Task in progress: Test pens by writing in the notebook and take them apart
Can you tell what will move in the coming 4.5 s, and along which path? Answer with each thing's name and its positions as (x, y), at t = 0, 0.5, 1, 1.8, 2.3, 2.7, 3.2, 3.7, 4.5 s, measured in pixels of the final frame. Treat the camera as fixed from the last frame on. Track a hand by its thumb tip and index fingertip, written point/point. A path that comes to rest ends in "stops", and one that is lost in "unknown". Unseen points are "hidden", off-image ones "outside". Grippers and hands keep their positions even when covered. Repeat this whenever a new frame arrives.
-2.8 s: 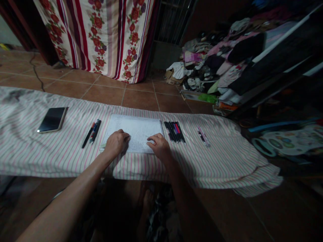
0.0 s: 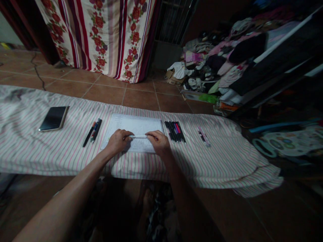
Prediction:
left hand: (130, 138)/(133, 136) (136, 139)/(139, 138) (138, 139)/(138, 139) (136, 141)/(137, 142) (136, 140)/(137, 141) (136, 139)/(138, 139) (139, 138)/(140, 139) stops
right hand: (149, 136)/(146, 135) (145, 134)/(144, 130) (152, 137)/(150, 136) (150, 135)/(148, 135) (151, 132)/(149, 130) (149, 132)/(148, 131) (145, 133)/(145, 133) (143, 134)/(142, 133) (142, 135)/(141, 134)

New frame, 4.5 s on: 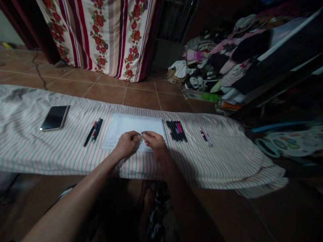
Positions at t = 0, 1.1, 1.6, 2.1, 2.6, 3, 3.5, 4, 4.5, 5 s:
right hand: (143, 134)/(142, 134) (144, 132)/(142, 131) (144, 132)/(143, 130) (145, 132)/(142, 130) (146, 131)/(144, 128) (147, 132)/(142, 128) (145, 132)/(143, 128) (148, 129)/(147, 128) (151, 129)/(150, 128) (151, 130)/(151, 128)

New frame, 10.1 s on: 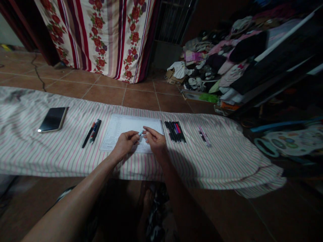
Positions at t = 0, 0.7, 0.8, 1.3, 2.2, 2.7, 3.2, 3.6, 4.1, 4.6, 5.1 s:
right hand: (147, 132)/(143, 127) (160, 133)/(158, 130) (159, 134)/(157, 132) (152, 138)/(150, 135) (150, 131)/(150, 128) (151, 129)/(151, 128) (150, 129)/(150, 127) (149, 130)/(149, 129) stops

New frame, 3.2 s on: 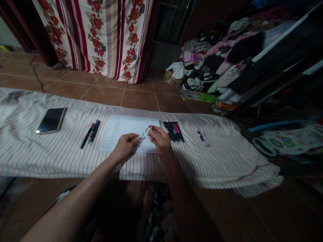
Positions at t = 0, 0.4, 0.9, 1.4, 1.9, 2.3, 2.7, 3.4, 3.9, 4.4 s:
right hand: (149, 130)/(149, 127) (147, 130)/(147, 129) (147, 130)/(148, 128) (147, 130)/(147, 129) (146, 131)/(147, 129) (144, 132)/(145, 129) (144, 132)/(145, 130) (144, 132)/(145, 130) (143, 133)/(143, 131) (143, 137)/(143, 139)

